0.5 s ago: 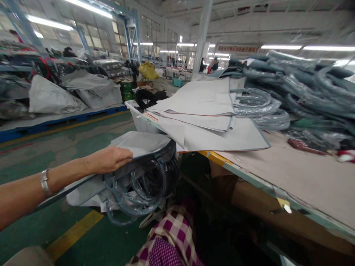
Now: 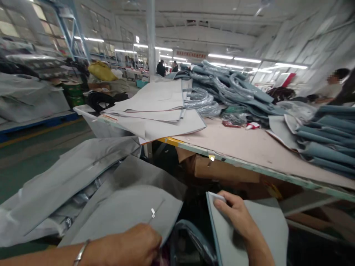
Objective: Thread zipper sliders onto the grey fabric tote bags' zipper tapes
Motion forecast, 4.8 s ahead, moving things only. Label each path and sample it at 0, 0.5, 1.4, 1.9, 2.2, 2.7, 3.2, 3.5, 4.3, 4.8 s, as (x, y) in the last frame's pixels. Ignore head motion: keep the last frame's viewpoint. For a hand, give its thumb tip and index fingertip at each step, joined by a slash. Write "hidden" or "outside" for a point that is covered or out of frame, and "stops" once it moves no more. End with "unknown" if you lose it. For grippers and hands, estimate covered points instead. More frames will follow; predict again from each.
grey tote bag panel with zip pocket: (128, 214) (140, 207) (173, 177) (188, 166) (185, 173) (184, 178) (184, 173) (185, 175) (185, 175) (187, 173)
grey tote bag panel with blue trim: (252, 233) (261, 246) (243, 197) (241, 180) (240, 192) (236, 191) (233, 187) (234, 187) (233, 185) (230, 183)
left hand: (151, 260)/(146, 264) (188, 176)/(181, 168) (205, 160)/(195, 164) (203, 156)/(195, 164) (209, 158)/(201, 165) (210, 161)/(204, 164) (210, 158)/(205, 161) stops
right hand: (214, 199)/(220, 209) (223, 208)/(226, 217) (232, 163)/(237, 178) (222, 161)/(227, 171) (220, 162)/(225, 173) (218, 162)/(222, 172) (218, 161)/(222, 171) (218, 161)/(222, 170) (216, 158)/(220, 167) (217, 156)/(219, 166)

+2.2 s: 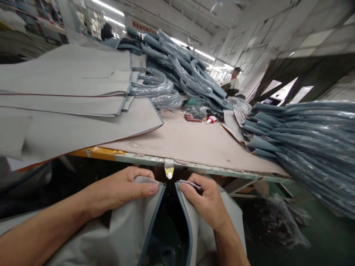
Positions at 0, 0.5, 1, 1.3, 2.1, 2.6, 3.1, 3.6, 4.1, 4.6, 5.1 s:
grey tote bag panel with zip pocket: (114, 236) (113, 244) (114, 232) (117, 232) (119, 231) (122, 225) (123, 221) (125, 221) (127, 221) (129, 219) (130, 219)
grey tote bag panel with blue trim: (208, 233) (203, 234) (199, 225) (200, 224) (198, 223) (195, 221) (194, 219) (196, 220) (193, 219) stops
left hand: (164, 188)/(154, 194) (167, 187)/(158, 189) (167, 180)/(160, 184) (168, 181)/(160, 186) (169, 179)/(163, 181) (170, 180)/(163, 182) (171, 177)/(165, 179) (170, 177)/(163, 181) (170, 177)/(163, 181) (172, 173)/(163, 178) (171, 174)/(164, 179)
right hand: (182, 183)/(188, 196) (178, 183)/(185, 196) (178, 180)/(185, 193) (178, 180)/(184, 192) (176, 176)/(182, 188) (177, 173)/(180, 187) (179, 173)/(181, 186) (176, 178)/(180, 190) (176, 175)/(178, 187) stops

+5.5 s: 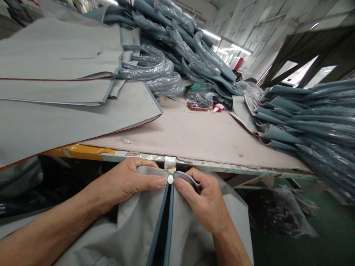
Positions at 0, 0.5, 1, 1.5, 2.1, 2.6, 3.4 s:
grey tote bag panel with zip pocket: (116, 240) (114, 245) (106, 248) (107, 251) (109, 250) (115, 245) (97, 239)
grey tote bag panel with blue trim: (200, 235) (202, 238) (203, 238) (204, 239) (199, 236) (198, 234) (196, 226)
left hand: (171, 179)/(163, 180) (172, 182)/(168, 183) (170, 186)/(168, 183) (167, 189)/(166, 185) (170, 187)/(166, 183) (172, 179)/(163, 180) (181, 137)/(172, 139)
right hand: (178, 179)/(182, 192) (177, 181)/(182, 194) (177, 183)/(183, 196) (177, 184)/(185, 198) (177, 181)/(184, 194) (176, 176)/(183, 189) (186, 136)/(192, 149)

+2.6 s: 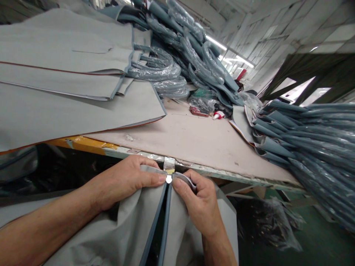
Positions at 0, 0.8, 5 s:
grey tote bag panel with zip pocket: (111, 238) (95, 231) hidden
grey tote bag panel with blue trim: (191, 235) (191, 227) hidden
left hand: (171, 180)/(162, 180) (184, 139)/(175, 141) unknown
right hand: (175, 177)/(180, 191) (188, 139)/(192, 152) unknown

